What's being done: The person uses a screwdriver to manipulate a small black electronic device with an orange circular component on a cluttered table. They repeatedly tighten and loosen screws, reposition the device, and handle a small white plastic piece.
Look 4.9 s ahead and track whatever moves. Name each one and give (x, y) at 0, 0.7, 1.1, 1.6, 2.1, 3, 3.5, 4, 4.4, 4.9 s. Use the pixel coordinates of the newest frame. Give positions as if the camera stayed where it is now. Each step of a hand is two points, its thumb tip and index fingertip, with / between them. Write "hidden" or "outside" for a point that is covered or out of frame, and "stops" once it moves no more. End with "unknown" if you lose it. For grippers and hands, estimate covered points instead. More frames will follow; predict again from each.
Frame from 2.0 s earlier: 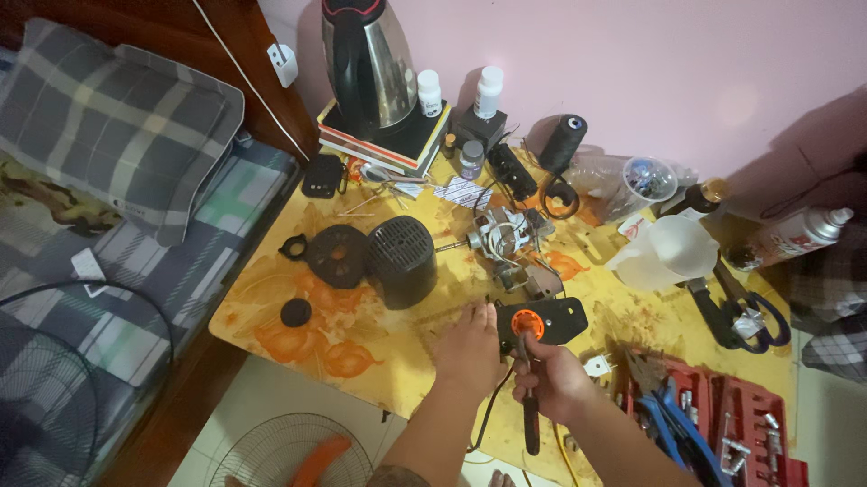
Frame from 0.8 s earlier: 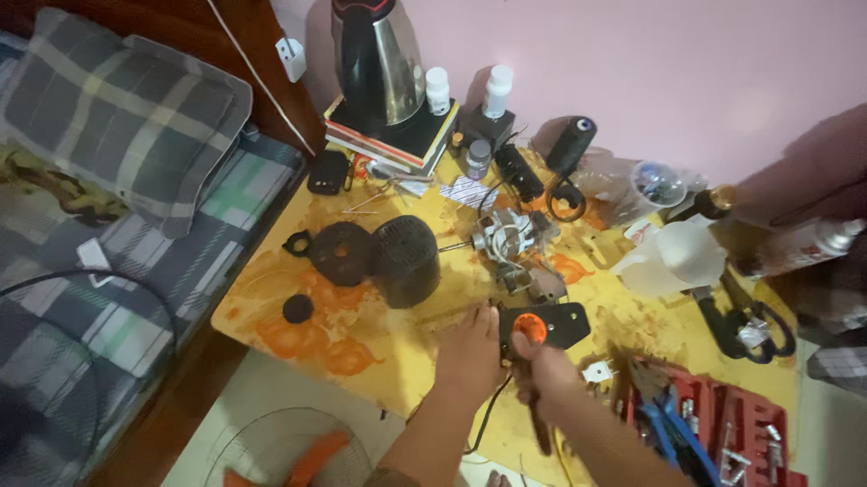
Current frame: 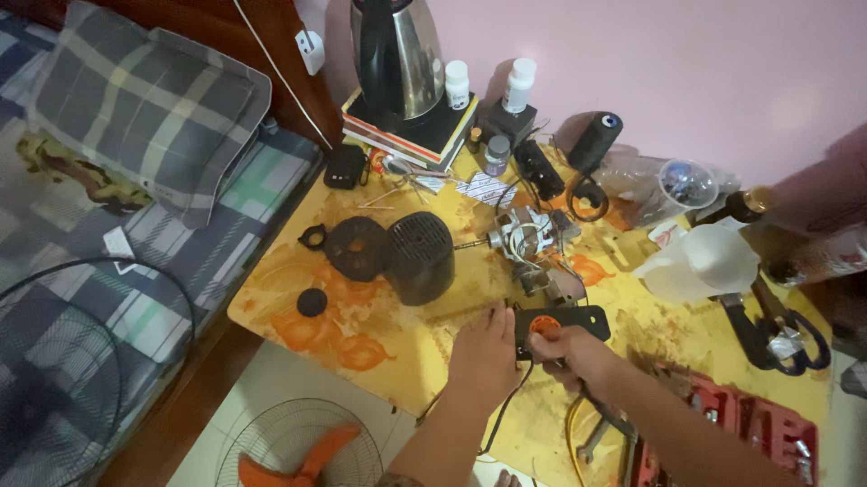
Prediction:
ratchet wrench: (585, 391) (540, 400) (552, 398) (560, 397) (577, 390) (534, 403) (583, 390) (534, 412) (546, 409) (545, 411)
right hand: (531, 336)/(547, 360) (540, 356)/(528, 360) (538, 354)/(537, 355) (548, 336)/(544, 358) (539, 338)/(541, 363) (545, 334)/(533, 358) (527, 335)/(541, 359) (541, 344)/(528, 367) (552, 343)/(538, 366) (551, 346)/(537, 369)

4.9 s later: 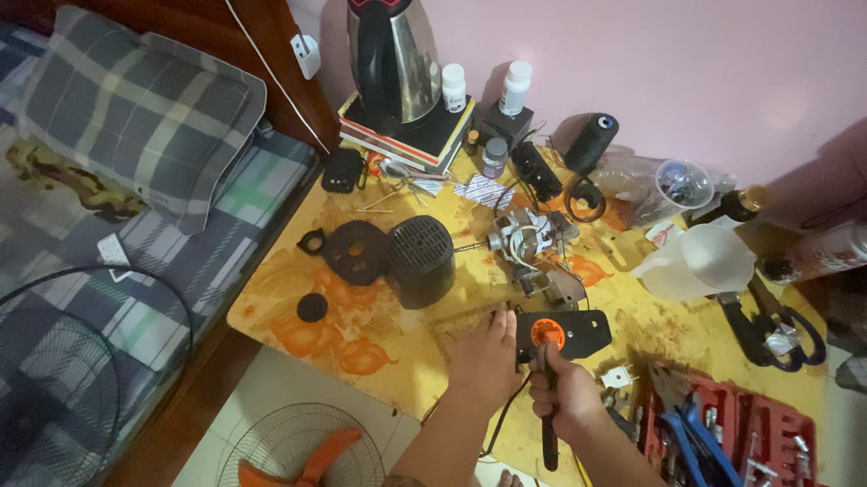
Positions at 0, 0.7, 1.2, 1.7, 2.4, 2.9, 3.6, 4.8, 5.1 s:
black fan switch housing with orange knob: (561, 334) (563, 336) (564, 332) (571, 331) (554, 331) (543, 346) (565, 344) (530, 341) (530, 341)
ratchet wrench: (547, 410) (546, 414) (551, 406) (598, 443) (575, 402) (564, 401) (574, 400) stops
left hand: (514, 371)/(507, 310) (513, 369)/(508, 311) (516, 369)/(508, 311) (518, 362)/(516, 308) (520, 346)/(525, 310) (519, 372)/(521, 316) (548, 352)/(553, 309) (446, 341)/(438, 338) (458, 407)/(454, 391)
right hand: (553, 345)/(539, 368) (545, 348)/(529, 370) (551, 342)/(538, 366) (578, 422)/(581, 437) (539, 422)/(549, 428) (523, 419)/(536, 424) (586, 441)/(605, 406) (516, 463)/(512, 442) (474, 455)/(471, 424)

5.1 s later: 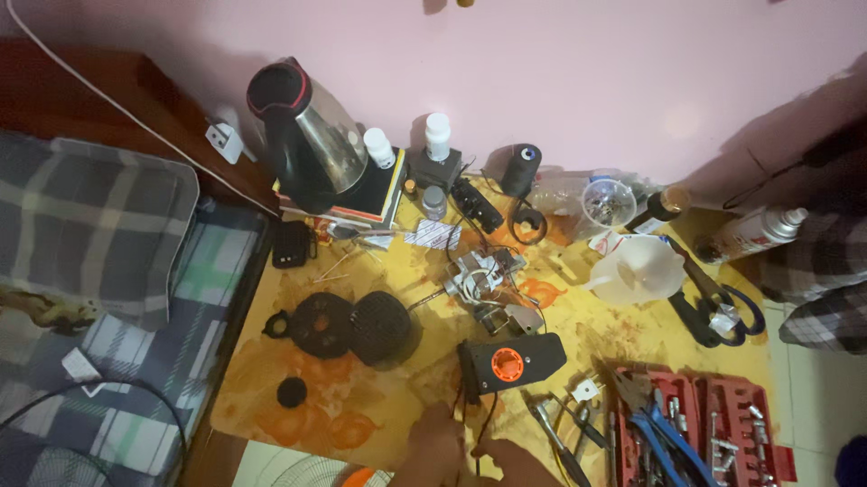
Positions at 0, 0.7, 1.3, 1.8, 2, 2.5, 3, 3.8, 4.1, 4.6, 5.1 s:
black vented motor cover: (383, 329) (383, 329) (383, 329) (383, 329) (383, 329) (377, 323) (367, 255) (395, 257) (400, 259) (398, 257) (401, 266)
left hand: (462, 440)/(456, 425) (462, 374)/(458, 368) (457, 377)/(458, 369) (451, 353)/(445, 345) (449, 350)/(444, 344) (401, 349)/(364, 281) (391, 266)/(345, 214) (427, 275)/(379, 226) (423, 281)/(373, 236) (427, 278)/(369, 239) (429, 291)/(369, 246)
right hand: (484, 480)/(476, 450) (491, 432)/(487, 383) (479, 411)/(489, 368) (490, 424)/(495, 357) (489, 426)/(496, 358) (489, 429)/(497, 359) (488, 427)/(500, 362) (481, 421)/(498, 361) (468, 393)/(489, 369) (488, 426)/(495, 407) (493, 427)/(494, 409)

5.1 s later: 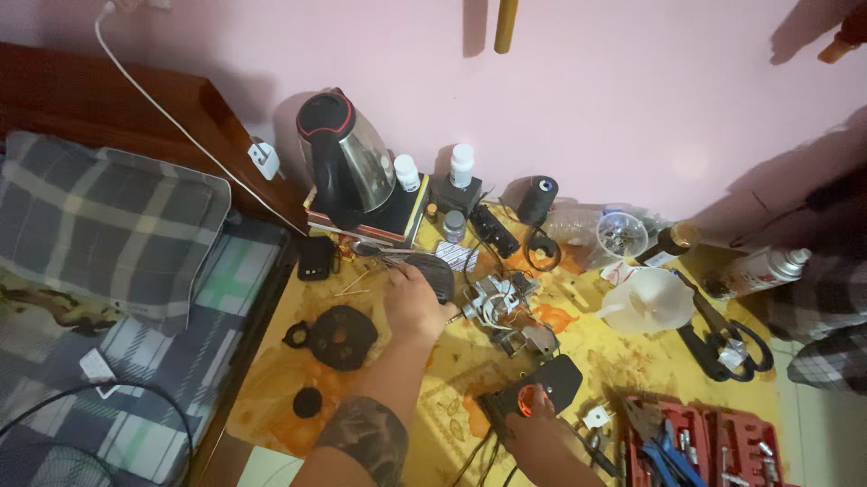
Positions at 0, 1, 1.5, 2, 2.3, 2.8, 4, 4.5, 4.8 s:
black fan switch housing with orange knob: (534, 395) (529, 398) (558, 367) (558, 367) (558, 367) (545, 387) (525, 395) (520, 396) (511, 401)
left hand: (451, 308)/(398, 263) (436, 302)/(393, 261) (510, 291)/(509, 275) (533, 355)/(532, 309) (508, 339)/(512, 315) (549, 423)/(518, 362) (505, 426)/(491, 373) (495, 448)/(481, 401) (481, 454)/(473, 415)
right hand: (508, 443)/(509, 427) (507, 458)/(511, 426) (538, 322)/(503, 309) (612, 320)/(545, 273) (521, 325)/(491, 312) (553, 398)/(540, 407) (553, 433)/(560, 438) (545, 386)/(553, 391) (549, 382)/(543, 392)

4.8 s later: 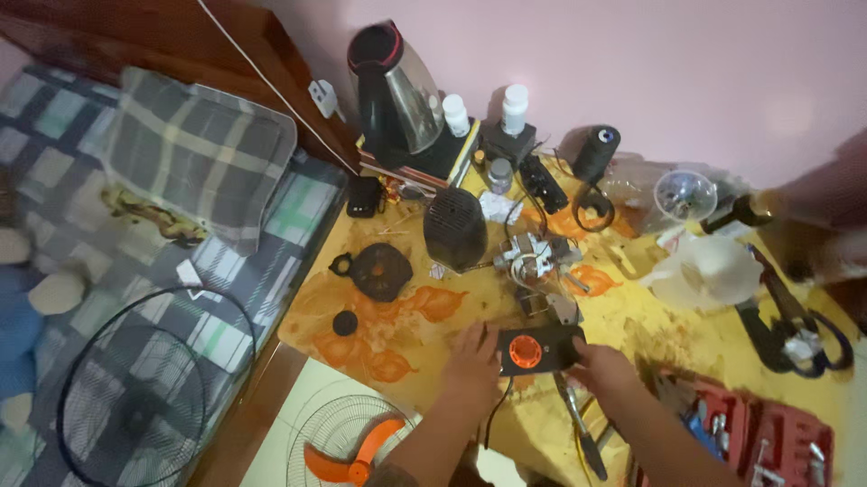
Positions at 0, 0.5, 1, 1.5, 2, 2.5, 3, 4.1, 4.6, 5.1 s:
black fan switch housing with orange knob: (535, 350) (525, 344) (519, 339) (475, 346) (461, 351) (464, 347) (479, 370) stops
metal fan motor with wires: (531, 260) (531, 260) (531, 260) (515, 258) (515, 263) (527, 280) (533, 294) (531, 301) stops
left hand: (496, 391)/(493, 355) (477, 367)/(486, 346) (515, 383)/(507, 317) (492, 360)/(505, 322) (474, 373)/(491, 335) (476, 379)/(488, 336) (460, 372)/(480, 344) (470, 364)/(465, 354) stops
right hand: (580, 340)/(572, 349) (575, 340)/(566, 350) (548, 337)/(548, 334) (540, 300)/(548, 304) (505, 290)/(508, 304) (522, 290)/(518, 301) (525, 303)/(516, 311) (532, 308)/(523, 325) (532, 334)/(542, 346) (570, 324)/(572, 339)

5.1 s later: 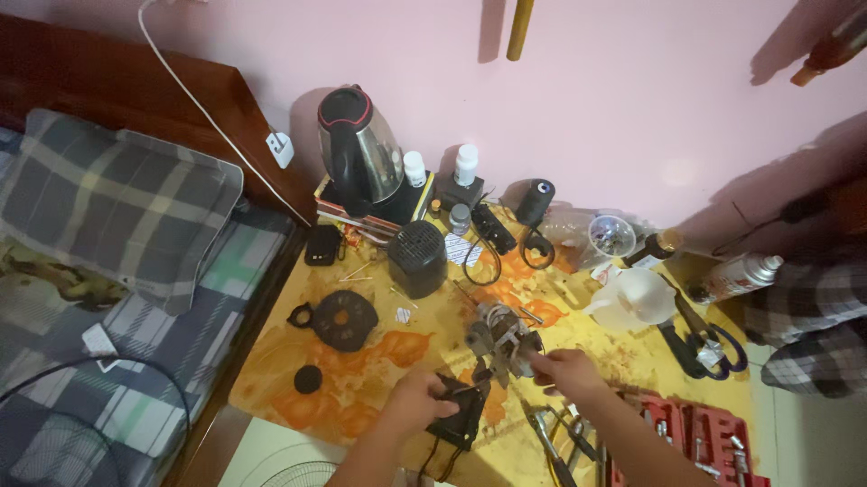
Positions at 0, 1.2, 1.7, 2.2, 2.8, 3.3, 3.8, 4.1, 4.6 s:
black fan switch housing with orange knob: (457, 411) (457, 414) (457, 414) (455, 413) (457, 413) (458, 410) (463, 410) (465, 412) (489, 413)
black-handled screwdriver: (580, 441) (580, 441) (580, 441) (580, 441) (568, 433) (560, 427) (560, 428) (566, 423) (585, 417)
left hand: (453, 412)/(440, 397) (454, 417)/(454, 379) (452, 419)/(456, 380) (448, 417)/(449, 379) (451, 417)/(450, 377) (450, 416)/(456, 385) (452, 414)/(453, 375) (453, 416)/(454, 380) (496, 374)/(499, 360)
right hand: (534, 357)/(536, 372) (554, 442)/(548, 414) (610, 454)/(615, 453) (578, 469)/(577, 456) (559, 472)/(558, 462) (564, 464)/(567, 427) (559, 448)/(559, 430) (545, 462)/(535, 434) (541, 438)/(543, 431)

